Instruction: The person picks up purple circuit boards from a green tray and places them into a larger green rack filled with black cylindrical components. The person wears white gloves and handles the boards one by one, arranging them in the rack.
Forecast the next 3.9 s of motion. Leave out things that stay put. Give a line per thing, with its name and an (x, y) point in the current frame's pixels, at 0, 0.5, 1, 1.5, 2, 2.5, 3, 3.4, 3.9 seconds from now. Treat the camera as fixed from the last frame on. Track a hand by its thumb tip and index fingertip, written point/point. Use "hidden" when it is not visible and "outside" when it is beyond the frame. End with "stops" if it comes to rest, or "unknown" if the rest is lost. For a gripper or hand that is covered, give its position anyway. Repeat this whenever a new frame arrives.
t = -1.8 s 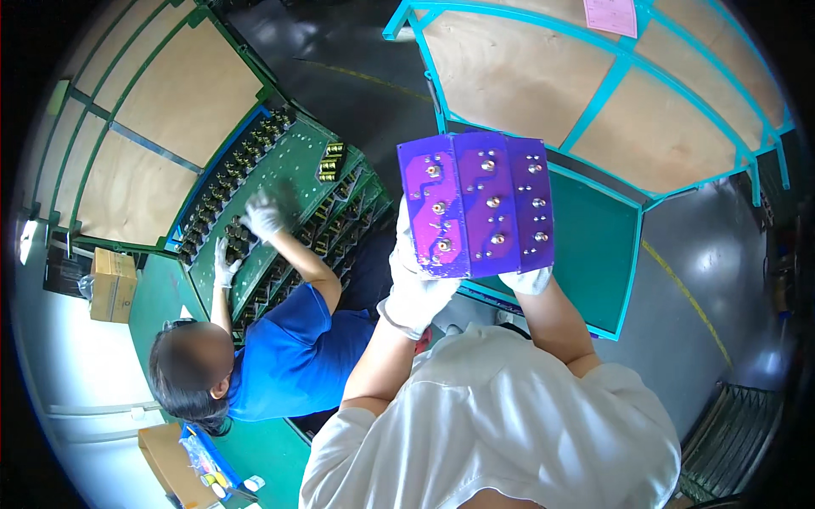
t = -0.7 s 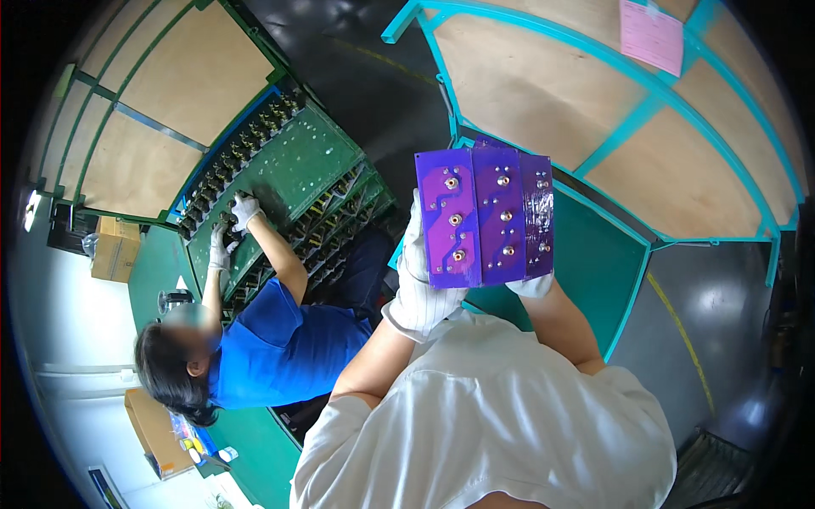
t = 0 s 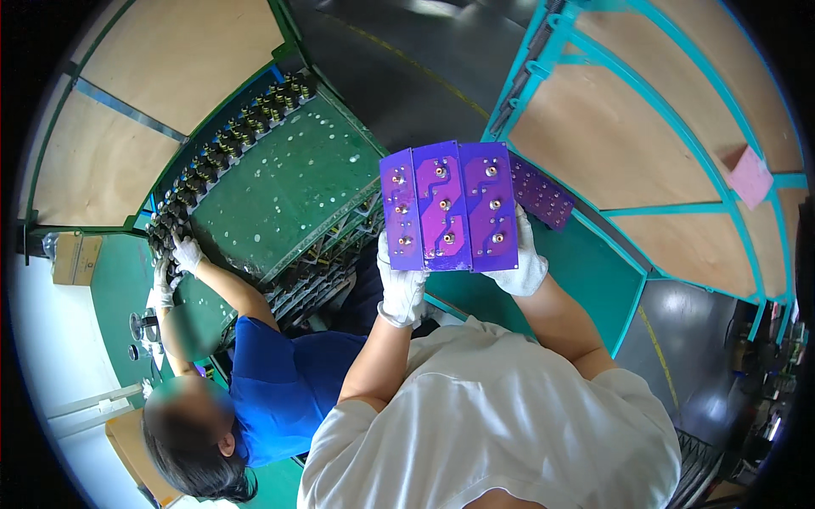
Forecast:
set of three purple circuit boards: (448, 207) (341, 180) (312, 180) stops
set of three purple circuit boards: hidden (519, 180) (519, 180) (519, 180) (519, 180) (516, 184) (553, 273) (541, 274) (541, 274)
set of three purple circuit boards: (545, 197) (545, 197) (545, 197) (545, 197) (545, 197) (550, 206) (579, 299) (563, 306) (560, 305)
single purple circuit board: hidden (506, 216) (506, 216) (506, 216) (506, 216) (506, 216) (534, 302) (529, 301) (487, 268)
left hand: (415, 246)/(407, 214) (349, 200)/(353, 173) (317, 200)/(328, 186) (444, 223)/(449, 228) (451, 252)/(447, 255) (510, 167)/(496, 165) (556, 262)/(543, 257) (525, 327)/(539, 314) (489, 285)/(484, 260)
right hand: (505, 194)/(473, 189) (333, 152)/(335, 130) (290, 212)/(287, 189) (513, 295)/(516, 293) (540, 278)/(545, 282) (560, 214)/(558, 217) (585, 311)/(581, 313) (578, 311)/(576, 315) (576, 310)/(573, 313)

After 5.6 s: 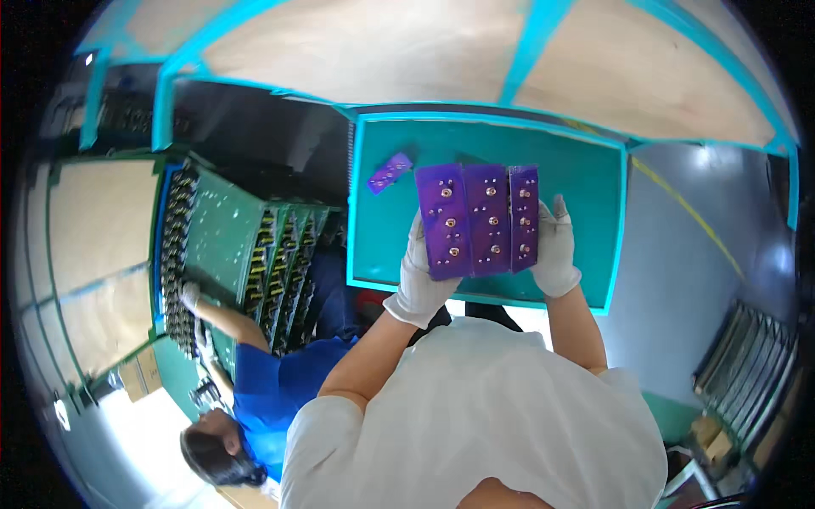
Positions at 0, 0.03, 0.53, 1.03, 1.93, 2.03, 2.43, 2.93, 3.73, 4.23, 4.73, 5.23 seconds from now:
set of three purple circuit boards: (480, 220) (476, 221) (361, 249) (270, 257) (206, 285) (209, 282) (207, 261) (217, 248) (216, 257) stops
set of three purple circuit boards: (508, 216) (508, 216) (508, 216) (508, 216) (508, 216) (508, 216) (508, 216) (508, 216) (508, 216) (508, 216) (464, 217) (345, 258)
left hand: (474, 259)/(450, 215) (468, 258)/(437, 210) (313, 285)/(318, 258) (243, 299)/(240, 271) (206, 317)/(205, 300) (212, 318)/(212, 298) (229, 283)/(225, 280) (212, 264)/(239, 256) (328, 257)/(328, 251) (412, 244)/(408, 227) (447, 225)/(440, 205) (273, 296)/(273, 263)
right hand: (559, 204)/(525, 202) (553, 198)/(521, 198) (437, 210)/(404, 203) (312, 210)/(293, 216) (211, 240)/(206, 246) (208, 245)/(208, 246) (190, 237)/(200, 236) (190, 229)/(218, 219) (438, 282)/(452, 279) (469, 255)/(497, 240) (459, 247)/(468, 234) (366, 297)/(356, 274)

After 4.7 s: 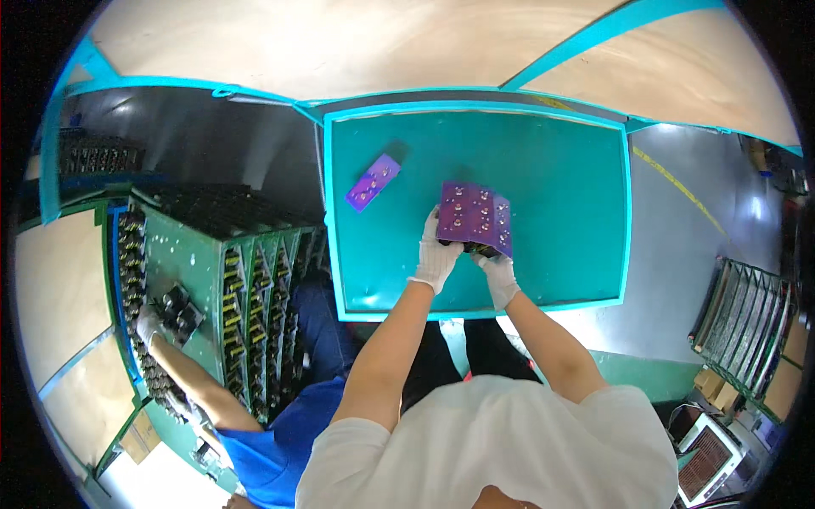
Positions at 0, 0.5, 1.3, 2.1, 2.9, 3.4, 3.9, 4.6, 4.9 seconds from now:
set of three purple circuit boards: (475, 219) (374, 376) outside outside (219, 501) (176, 436) (168, 300) (160, 307) (160, 307)
left hand: (465, 235)/(452, 210) (307, 432)/(289, 385) outside (277, 492)/(250, 486) (248, 459)/(225, 449) (215, 416)/(195, 389) (190, 289)/(195, 281) (209, 298)/(199, 301) (313, 325)/(286, 315)
right hand: (474, 256)/(481, 239) (411, 364)/(394, 339) (407, 450)/(360, 434) (351, 456)/(293, 457) (249, 438)/(206, 397) (242, 385)/(187, 363) (179, 274)/(199, 248) (371, 222)/(396, 208) (394, 198)/(369, 169)

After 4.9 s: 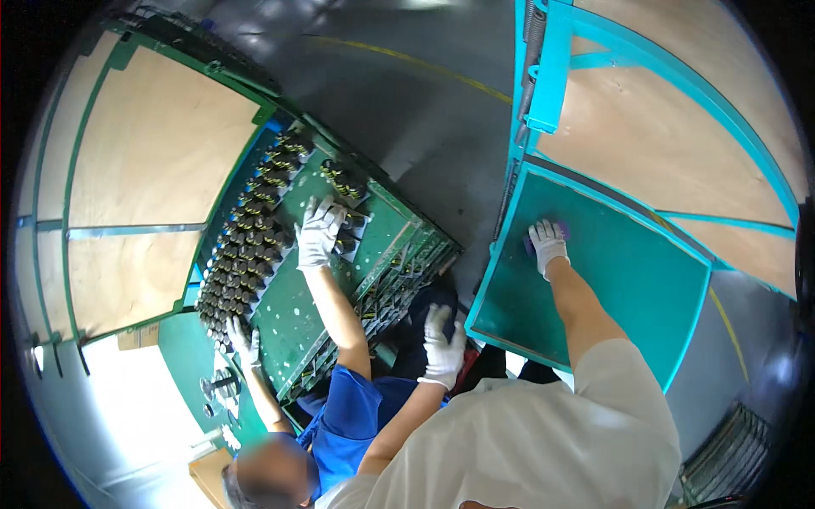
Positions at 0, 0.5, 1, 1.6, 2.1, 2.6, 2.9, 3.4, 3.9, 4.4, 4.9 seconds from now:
single purple circuit board: (546, 237) (544, 302) (591, 385) (617, 460) (530, 437) (434, 365) (452, 265) (444, 254) (401, 234) (393, 226) (393, 226)
left hand: (455, 324)/(435, 306) (499, 324)/(486, 307) (574, 350)/(592, 346) (593, 404)/(620, 390) (506, 362)/(528, 332) (446, 302)/(450, 274) (469, 261)/(460, 244) (456, 244)/(457, 222) (409, 222)/(418, 202) (370, 208)/(379, 195) (498, 331)/(505, 317)
right hand: (542, 253)/(534, 222) (544, 293)/(539, 282) (658, 341)/(619, 317) (615, 346)/(612, 347) (605, 349)/(606, 354) (586, 326)/(588, 331) (587, 341)/(591, 341) (584, 344)/(586, 348) (586, 351)/(587, 357) (584, 368)/(582, 374) (604, 379)/(597, 379)

